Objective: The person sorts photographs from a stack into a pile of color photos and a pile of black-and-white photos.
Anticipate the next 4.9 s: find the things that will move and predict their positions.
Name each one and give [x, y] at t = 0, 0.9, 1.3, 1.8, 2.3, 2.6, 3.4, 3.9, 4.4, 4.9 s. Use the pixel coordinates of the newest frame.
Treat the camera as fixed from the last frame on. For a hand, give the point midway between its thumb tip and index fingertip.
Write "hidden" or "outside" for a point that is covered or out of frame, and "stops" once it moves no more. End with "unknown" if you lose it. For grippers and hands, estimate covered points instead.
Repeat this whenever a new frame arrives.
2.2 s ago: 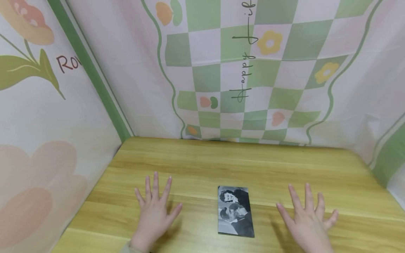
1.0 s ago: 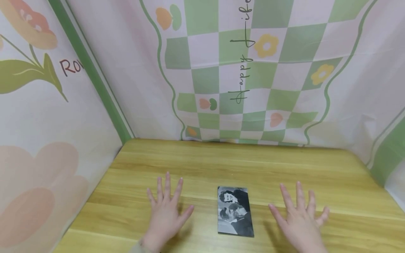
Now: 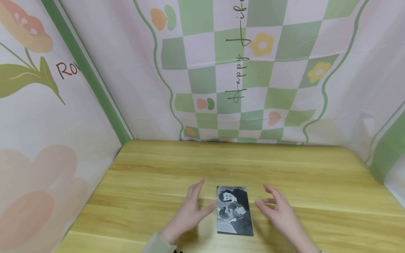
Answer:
black-and-white couple portrait photo: [234, 210] [234, 210] [234, 210] [234, 209] [235, 206] [235, 207] [244, 204] [269, 206] [287, 213] [290, 218]
left hand: [217, 191] [219, 196] [221, 197] [221, 197] [223, 199] [226, 201] [236, 200] [259, 201] [277, 205] [278, 210]
right hand: [268, 192] [262, 202] [257, 205] [258, 204] [259, 203] [258, 204] [267, 201] [292, 203] [311, 211] [312, 216]

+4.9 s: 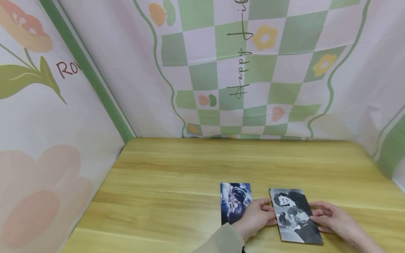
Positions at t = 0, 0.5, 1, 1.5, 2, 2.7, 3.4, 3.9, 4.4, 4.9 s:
left hand: [282, 207] [280, 206] [278, 201] [259, 197] [239, 194] [227, 199] stops
right hand: [317, 213] [319, 212] [316, 207] [288, 205] [271, 203] [262, 207] [263, 206] stops

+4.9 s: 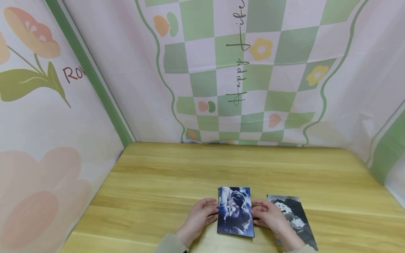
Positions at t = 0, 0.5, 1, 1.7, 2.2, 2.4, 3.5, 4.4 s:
blue-toned color photo: [235, 210] [234, 209] [229, 210] [216, 210] [200, 209] [194, 207] [178, 207] [177, 208]
left hand: [225, 203] [225, 206] [223, 207] [209, 207] [194, 204] [188, 204] [173, 205] [172, 205]
right hand: [260, 207] [258, 206] [254, 207] [240, 207] [224, 205] [217, 204] [201, 205] [200, 207]

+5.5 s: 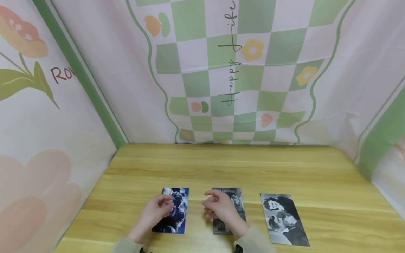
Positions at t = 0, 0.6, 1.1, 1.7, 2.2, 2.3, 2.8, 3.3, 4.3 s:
left hand: [182, 203] [198, 201] [212, 205] [223, 209] [223, 210] [223, 210] [222, 209] stops
right hand: [211, 198] [230, 196] [241, 199] [252, 202] [255, 206] [255, 206] [253, 208] stops

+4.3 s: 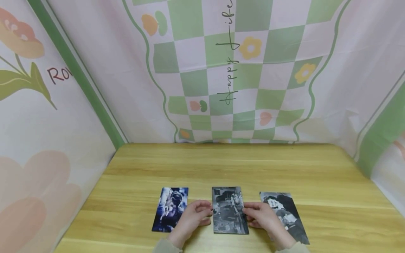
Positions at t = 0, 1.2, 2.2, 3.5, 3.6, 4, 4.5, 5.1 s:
black-and-white group scene photo: [229, 209] [230, 209] [229, 207] [234, 208] [237, 208] [252, 209] [270, 212] [281, 214]
left hand: [220, 208] [219, 207] [218, 207] [226, 209] [229, 210] [243, 210] [261, 209] [272, 212]
right hand: [251, 208] [252, 207] [252, 204] [258, 207] [261, 207] [276, 207] [295, 210] [306, 214]

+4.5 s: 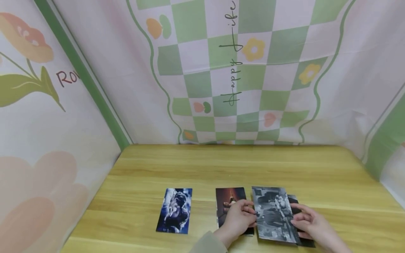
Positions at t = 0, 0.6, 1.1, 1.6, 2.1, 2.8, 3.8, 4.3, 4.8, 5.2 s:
black-and-white group scene photo: [275, 214] [285, 217] [287, 217] stops
left hand: [265, 211] [276, 214] [278, 215] [279, 218] [278, 217] [268, 210] [234, 202] [226, 205] [223, 207] [224, 208]
right hand: [300, 213] [312, 217] [313, 217] [313, 217] [314, 217] [299, 210] [270, 205] [261, 209] [258, 210] [257, 210]

